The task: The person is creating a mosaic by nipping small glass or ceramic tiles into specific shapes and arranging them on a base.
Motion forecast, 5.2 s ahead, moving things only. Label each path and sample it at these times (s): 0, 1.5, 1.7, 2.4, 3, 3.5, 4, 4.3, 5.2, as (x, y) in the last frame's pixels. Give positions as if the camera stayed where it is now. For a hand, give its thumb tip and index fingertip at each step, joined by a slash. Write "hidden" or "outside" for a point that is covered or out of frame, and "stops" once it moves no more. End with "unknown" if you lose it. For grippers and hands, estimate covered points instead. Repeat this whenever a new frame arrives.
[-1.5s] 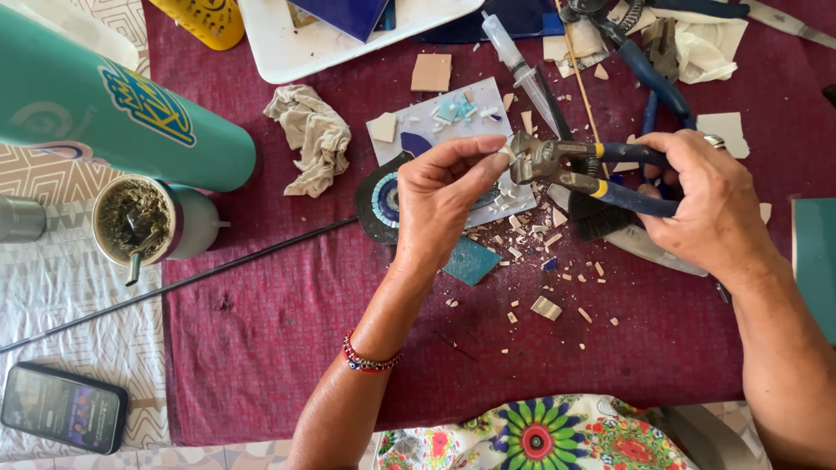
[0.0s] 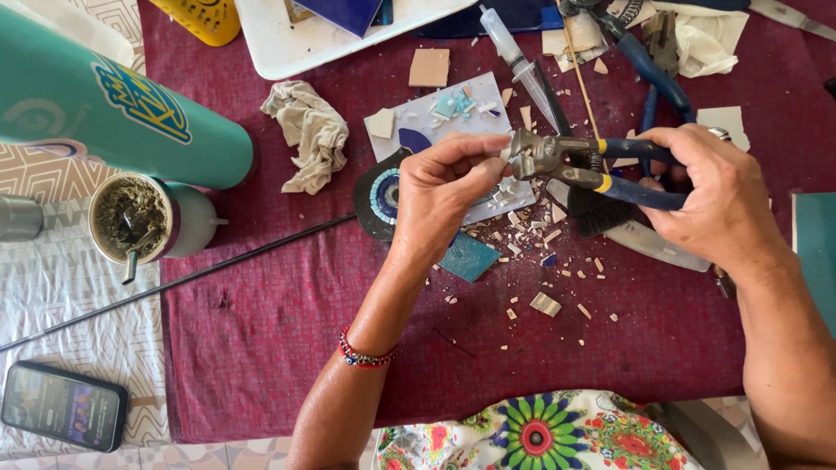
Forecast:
blue-handled tile nippers with yellow bands: (590, 166) (602, 143) (639, 89) (633, 92) stops
small white tile piece: (506, 154) (496, 152) (498, 156) (544, 180) (539, 171) (550, 178) (561, 186) (568, 191) (575, 215)
long grey tapered file: (643, 236) (643, 236) (643, 236) (628, 235) (751, 170) (594, 181) (591, 190) (622, 184) (613, 194)
black tint brush: (585, 196) (585, 196) (585, 196) (585, 196) (630, 121) (661, 131) stops
left hand: (501, 162)/(507, 144) (500, 163)/(510, 129) (501, 160)/(506, 148) (542, 183)/(542, 174) (534, 176)/(531, 169) (546, 190)/(503, 117) (569, 209)/(488, 102) (567, 201)/(478, 99) (577, 226)/(514, 101)
right hand: (646, 177)/(642, 141) (617, 198)/(645, 127) (625, 157)/(699, 85) (612, 248)/(623, 210) (786, 203)/(743, 176) (604, 207)/(591, 170) (599, 218)/(593, 174) (636, 181)/(631, 169) (635, 184)/(607, 175)

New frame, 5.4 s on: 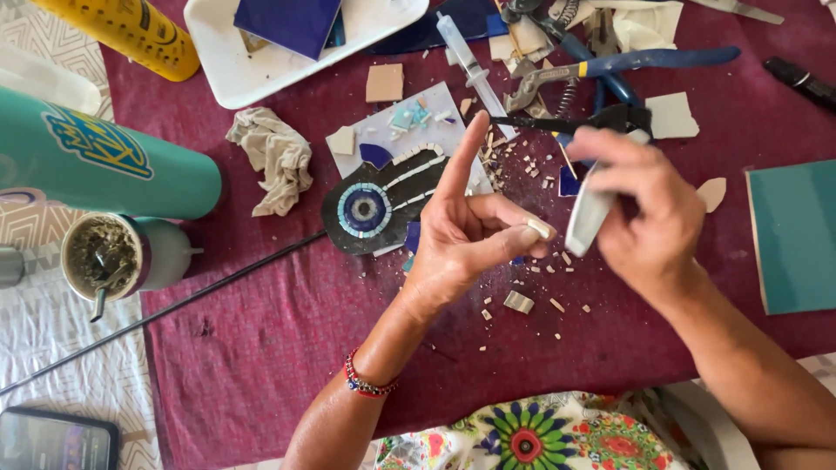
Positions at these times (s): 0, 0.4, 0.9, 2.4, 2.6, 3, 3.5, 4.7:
small white tile piece: (539, 228) (546, 238) (551, 242) (542, 229) (539, 227) hidden hidden (547, 230)
long grey tapered file: (596, 198) (589, 203) (590, 206) (587, 196) (593, 185) (576, 207) (572, 197) (600, 185)
left hand: (533, 236)/(478, 118) (543, 247)/(493, 127) (547, 254)/(504, 133) (540, 239)/(471, 123) (538, 236)/(476, 123) (542, 244)/(488, 132) (538, 241)/(484, 132) (544, 244)/(499, 134)
right hand: (582, 176)/(593, 179) (560, 206)/(577, 209) (574, 208)/(576, 222) (583, 195)/(571, 190) (580, 179)/(573, 191) (558, 207)/(562, 206) (570, 194)/(560, 196) (575, 188)/(588, 181)

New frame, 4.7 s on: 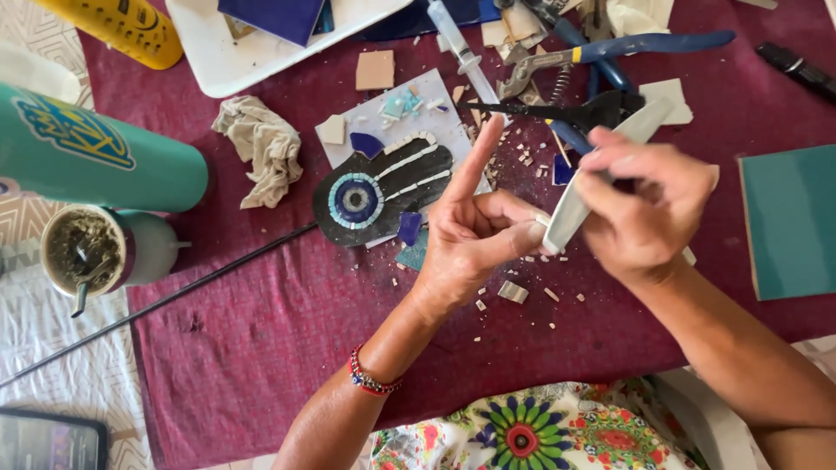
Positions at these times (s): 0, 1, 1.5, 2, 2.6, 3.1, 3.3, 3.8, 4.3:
small white tile piece: (542, 221) hidden hidden hidden (524, 192) (504, 183) hidden hidden hidden
long grey tapered file: (594, 174) (584, 172) (579, 179) (581, 175) (577, 146) (549, 165) (540, 175) (540, 180) (530, 185)
left hand: (539, 234)/(492, 124) (545, 243)/(493, 122) (544, 241)/(492, 122) (545, 239)/(492, 124) (523, 206)/(522, 182) (505, 193)/(497, 183) (507, 196)/(497, 186) (506, 200)/(496, 199) (514, 207)/(500, 202)
right hand: (570, 177)/(582, 170) (559, 172)/(567, 173) (553, 177)/(566, 177) (558, 179)/(566, 178) (588, 150)/(592, 133) (569, 177)/(559, 141) (546, 185)/(542, 152) (554, 177)/(543, 157) (546, 183)/(530, 163)

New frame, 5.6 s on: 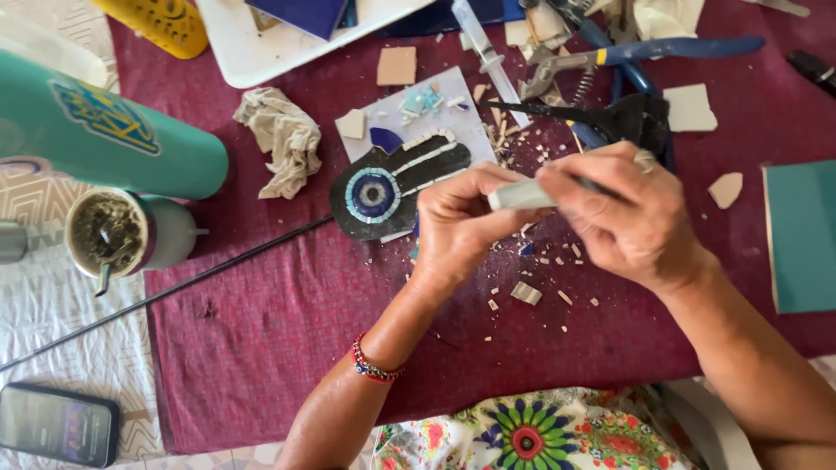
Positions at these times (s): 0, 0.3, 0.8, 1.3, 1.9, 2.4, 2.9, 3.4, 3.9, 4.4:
small white tile piece: hidden (513, 172) (511, 171) (495, 168) hidden hidden hidden hidden (491, 158) (501, 166)
long grey tapered file: (538, 193) (601, 143) (563, 163) (541, 181) (540, 182) (539, 182) (536, 184) (533, 180) (572, 147) (576, 160)
left hand: (534, 211)/(522, 207) (509, 181)/(508, 174) (508, 180)/(510, 159) (499, 176)/(444, 101) (525, 192)/(462, 101) (524, 191)/(463, 108) (521, 195)/(469, 110) (537, 202)/(490, 119) (489, 169)/(432, 100) (504, 173)/(499, 171)
right hand: (556, 194)/(544, 172) (621, 158)/(615, 122) (583, 172)/(577, 138) (565, 190)/(545, 166) (564, 190)/(542, 169) (568, 191)/(544, 170) (563, 196)/(543, 170) (568, 188)/(539, 170) (607, 168)/(588, 144) (601, 175)/(588, 146)

